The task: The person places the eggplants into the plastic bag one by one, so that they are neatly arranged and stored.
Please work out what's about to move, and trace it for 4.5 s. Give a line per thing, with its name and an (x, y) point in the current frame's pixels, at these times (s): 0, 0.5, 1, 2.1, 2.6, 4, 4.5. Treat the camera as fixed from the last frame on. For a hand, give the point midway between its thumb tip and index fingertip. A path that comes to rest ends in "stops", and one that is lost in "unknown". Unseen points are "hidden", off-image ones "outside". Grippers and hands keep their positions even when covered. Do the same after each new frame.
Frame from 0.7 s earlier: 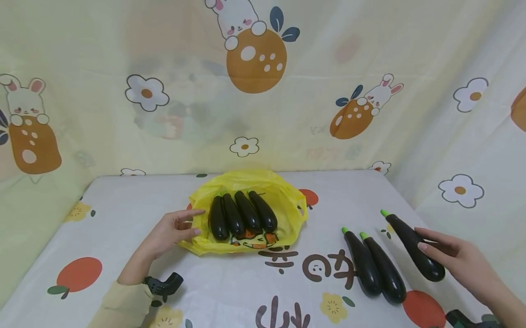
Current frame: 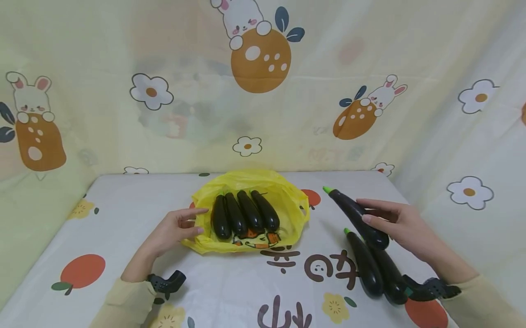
dark purple eggplant: (359, 219) (310, 221) (262, 219) (232, 211) (225, 209) (229, 210) (229, 210)
right hand: (365, 208) (316, 210) (269, 209) (235, 195) (231, 197) (303, 199) (360, 211)

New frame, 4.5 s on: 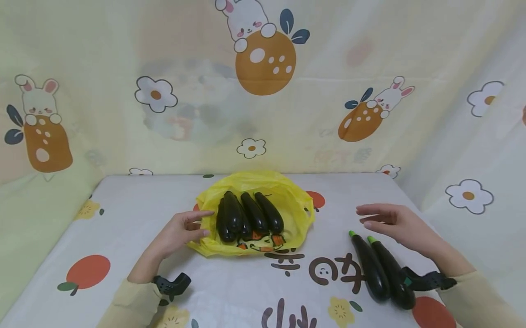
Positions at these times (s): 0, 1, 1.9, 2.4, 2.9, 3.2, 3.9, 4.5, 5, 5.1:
dark purple eggplant: (393, 273) (393, 273) (396, 276) (402, 274) (415, 253) (404, 240) (302, 230) (260, 214) (250, 212) (249, 212)
right hand: (365, 216) (396, 253) (392, 255) (399, 253) (415, 234) (403, 222) (304, 213) (263, 201) (252, 195) (252, 195)

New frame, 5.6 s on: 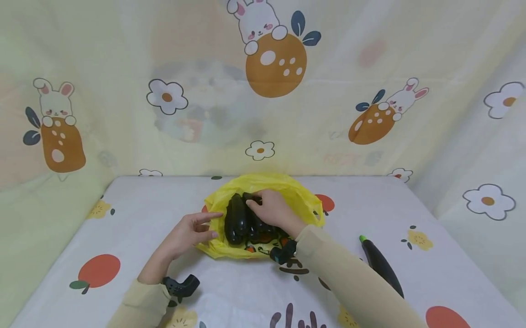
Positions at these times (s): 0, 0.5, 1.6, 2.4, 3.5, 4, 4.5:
dark purple eggplant: (383, 267) (383, 267) (383, 267) (383, 267) (390, 278) (397, 267) (387, 249)
right hand: (258, 198) (262, 199) (377, 226) (386, 252) (379, 254) (383, 242) (374, 225)

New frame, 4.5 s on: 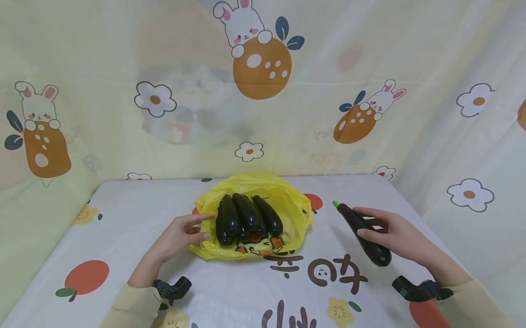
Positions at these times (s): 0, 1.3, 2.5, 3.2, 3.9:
dark purple eggplant: (364, 234) (301, 216) (264, 213) stops
right hand: (359, 219) (301, 202) (264, 200) stops

